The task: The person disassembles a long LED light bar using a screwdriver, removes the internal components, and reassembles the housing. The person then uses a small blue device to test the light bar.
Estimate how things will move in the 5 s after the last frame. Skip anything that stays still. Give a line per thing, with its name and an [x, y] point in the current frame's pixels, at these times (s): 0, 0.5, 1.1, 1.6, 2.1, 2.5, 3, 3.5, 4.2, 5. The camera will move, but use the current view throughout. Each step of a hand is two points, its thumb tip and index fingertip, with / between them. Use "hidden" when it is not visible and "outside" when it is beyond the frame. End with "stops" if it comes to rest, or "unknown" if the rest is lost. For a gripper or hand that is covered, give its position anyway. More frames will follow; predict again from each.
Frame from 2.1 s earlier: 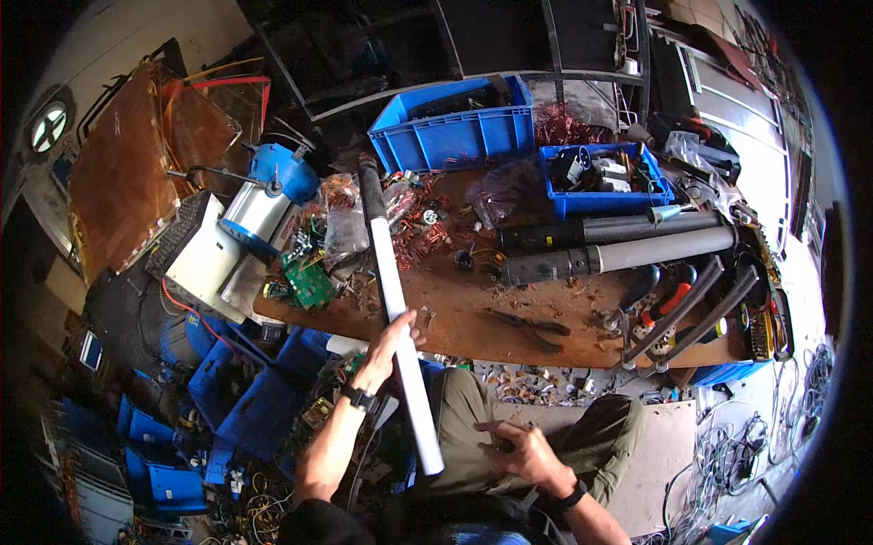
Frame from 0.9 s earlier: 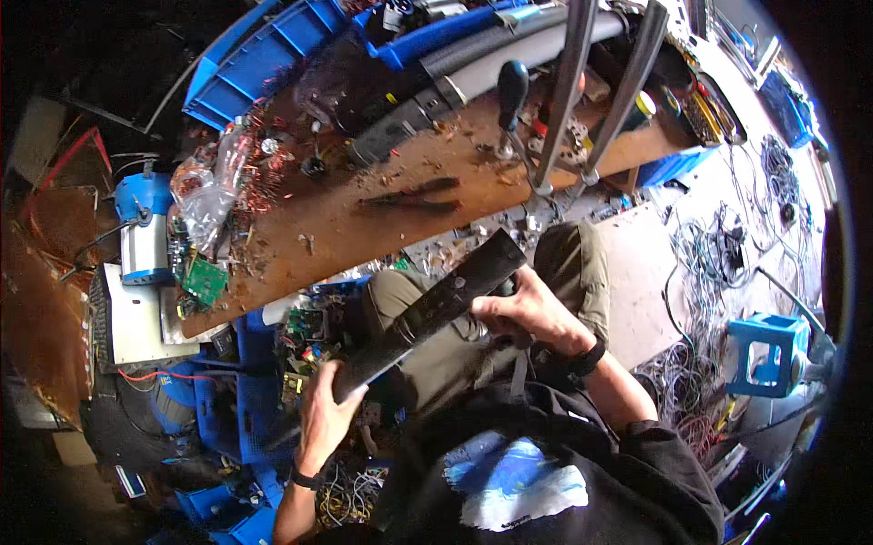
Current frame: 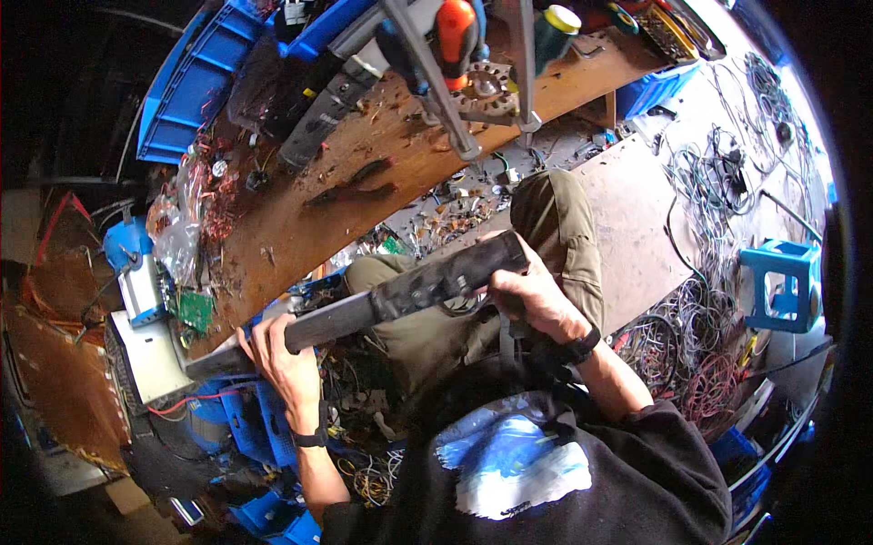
LED light bar with black handle and white diffuser: [355, 313] [348, 348] [351, 340] [318, 372] [290, 392] [291, 382] [286, 372] [291, 371] [296, 384] [289, 387]
dark-handled screwdriver: hidden hidden hidden [497, 338] [481, 351] [484, 330] [479, 332] [492, 335] [501, 330] hidden
left hand: [301, 335]/[289, 318] [322, 347]/[314, 339] [310, 348]/[335, 329] [272, 405]/[271, 373] [226, 407]/[247, 407] [233, 385]/[254, 391] [239, 363]/[253, 371] [248, 364]/[260, 371] [249, 381]/[249, 382] [253, 395]/[252, 391]
right hand: [488, 277]/[478, 253] [412, 382]/[396, 325] [418, 360]/[416, 308] [455, 274]/[453, 280] [453, 256]/[444, 292] [448, 252]/[443, 272] [456, 256]/[457, 284] [453, 257]/[458, 289] [442, 262]/[457, 303] [440, 281]/[442, 268]

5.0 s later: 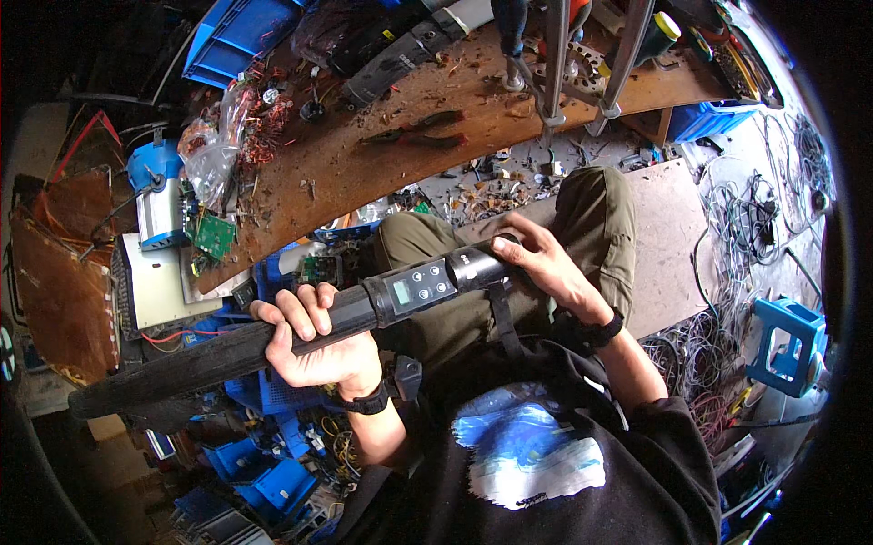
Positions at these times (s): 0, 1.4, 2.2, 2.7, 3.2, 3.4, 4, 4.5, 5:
LED light bar with black handle and white diffuser: [314, 323] [314, 294] [318, 286] [305, 299] [287, 307] [292, 311] [302, 327] [308, 337] [325, 339]
left hand: [271, 325]/[272, 321] [294, 273]/[311, 257] [293, 279]/[295, 260] [323, 272]/[313, 264] [302, 268]/[284, 267] [309, 269]/[287, 271] [319, 287]/[312, 286] [340, 289]/[317, 293] [335, 295]/[308, 306]
right hand: [492, 243]/[492, 233] [457, 285]/[447, 246] [498, 253]/[494, 233] [492, 240]/[488, 271] [488, 253]/[490, 240] [459, 277]/[456, 254] [456, 285]/[455, 263] [459, 294]/[462, 273] [446, 279]/[461, 262]

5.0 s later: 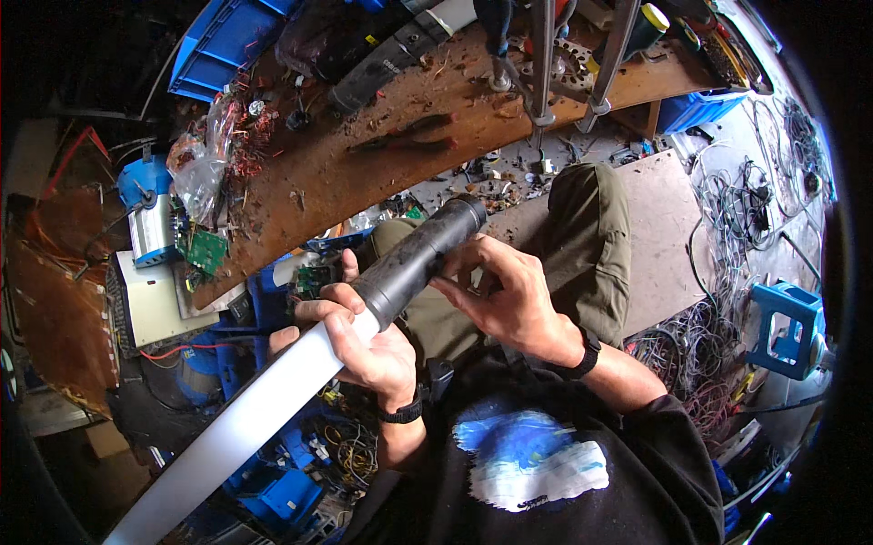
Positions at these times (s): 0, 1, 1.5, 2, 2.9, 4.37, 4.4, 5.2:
LED light bar with black handle and white diffuser: [321, 354] [311, 328] [313, 339] [296, 362] [274, 474] [333, 515] [333, 514] [319, 511]
left hand: [328, 310]/[301, 322] [292, 304]/[315, 309] [294, 314]/[315, 315] [288, 339]/[278, 316] [337, 468]/[253, 459] [403, 494]/[323, 507] [402, 495]/[324, 506] [337, 490]/[299, 473]
right hand: [440, 287]/[454, 269] [435, 318]/[412, 291] [442, 315]/[413, 293] [464, 285]/[459, 224] [480, 359]/[477, 330] [476, 446]/[449, 405] [476, 444]/[450, 402] [475, 463]/[449, 410]

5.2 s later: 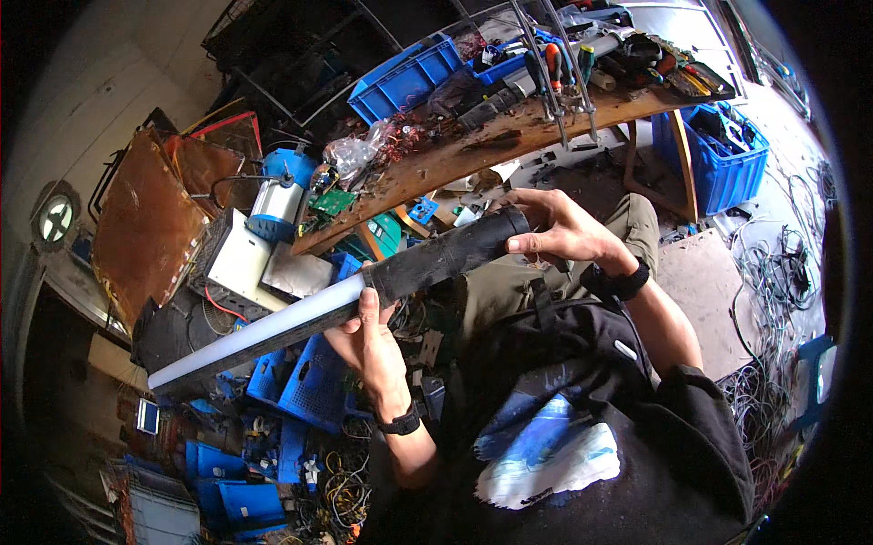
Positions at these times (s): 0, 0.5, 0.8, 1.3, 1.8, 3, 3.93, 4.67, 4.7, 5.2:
LED light bar with black handle and white diffuser: [334, 304] [335, 303] [336, 302] [332, 310] [335, 308] [347, 303] [356, 291] [356, 289] [354, 290] [370, 332]
left hand: [367, 290]/[338, 285] [366, 290]/[342, 283] [371, 288]/[351, 280] [360, 288]/[343, 286] [387, 286]/[359, 274] [381, 293]/[338, 280] [342, 286]/[365, 270] [344, 301]/[350, 265] [348, 301]/[348, 265] [430, 324]/[378, 284]
right hand: [505, 250]/[493, 216] [508, 219]/[508, 229] [511, 211]/[514, 229] [512, 226]/[502, 225] [516, 233]/[503, 219] [515, 249]/[493, 196] [499, 273]/[498, 219] [501, 287]/[482, 208] [503, 283]/[484, 206] [527, 260]/[510, 218]

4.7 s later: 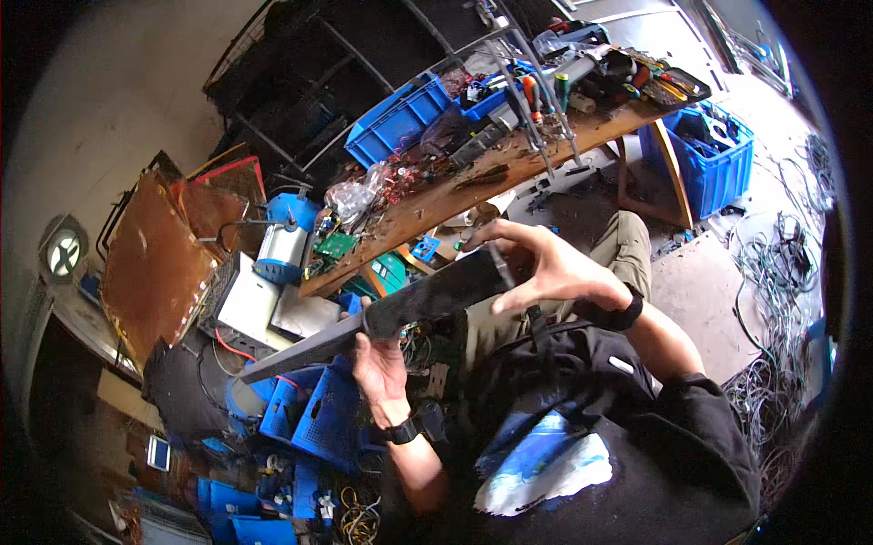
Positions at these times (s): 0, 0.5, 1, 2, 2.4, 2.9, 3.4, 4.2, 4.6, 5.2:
LED light bar with black handle and white diffuser: [357, 327] [374, 364] [395, 368] [416, 314] [429, 306] [501, 252] [633, 249] [686, 293] [673, 274] [667, 261]
left hand: [353, 338]/[352, 304] [427, 353]/[379, 320] [449, 350]/[397, 326] [356, 349]/[332, 338] [279, 430]/[284, 377] [408, 348]/[382, 319] [603, 315]/[594, 262] [680, 286]/[678, 255] [684, 288]/[682, 261] [666, 284]/[682, 255]
right hand: [491, 312]/[469, 243] [517, 288]/[499, 251] [513, 285]/[495, 254] [571, 210]/[565, 184] [588, 186]/[584, 162] [616, 163]/[611, 143] [675, 225]/[679, 207] [690, 361]/[694, 354] [719, 294]/[718, 308] [677, 259]/[684, 255]

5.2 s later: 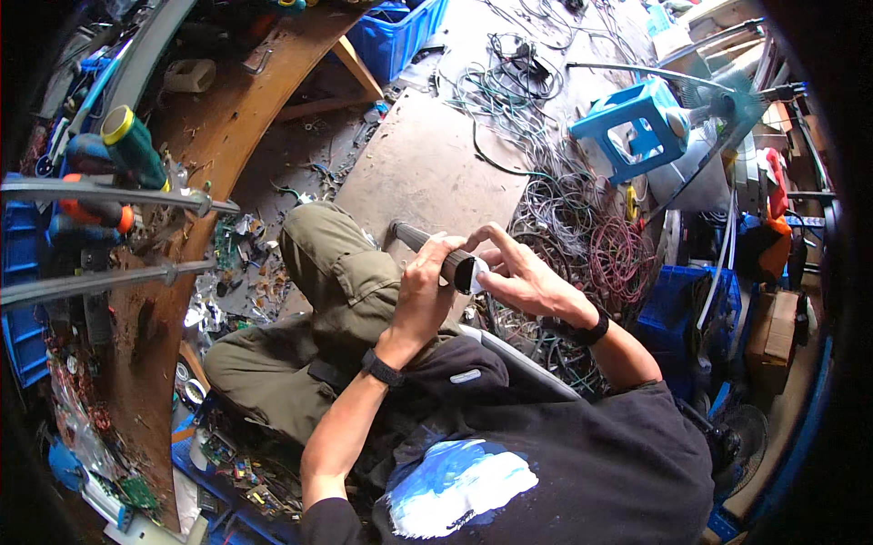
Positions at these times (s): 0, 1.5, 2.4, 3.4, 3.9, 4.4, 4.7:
LED light bar with black handle and white diffuser: [447, 263] [421, 241] [420, 209] [440, 223] [443, 220] [447, 201] [455, 221]
dark-handled screwdriver: hidden hidden [423, 205] [504, 215] [527, 210] [533, 210] [536, 209]
left hand: [454, 277]/[462, 239] [434, 264]/[428, 213] [442, 227]/[426, 184] [487, 237]/[475, 201] [496, 235]/[486, 200] [485, 221]/[454, 200] [513, 239]/[494, 206]
right hand: [474, 274]/[470, 247] [445, 242]/[444, 215] [432, 155]/[451, 191] [528, 220]/[515, 193] [558, 212]/[555, 194] [506, 193]/[509, 188] [557, 206]/[561, 202]

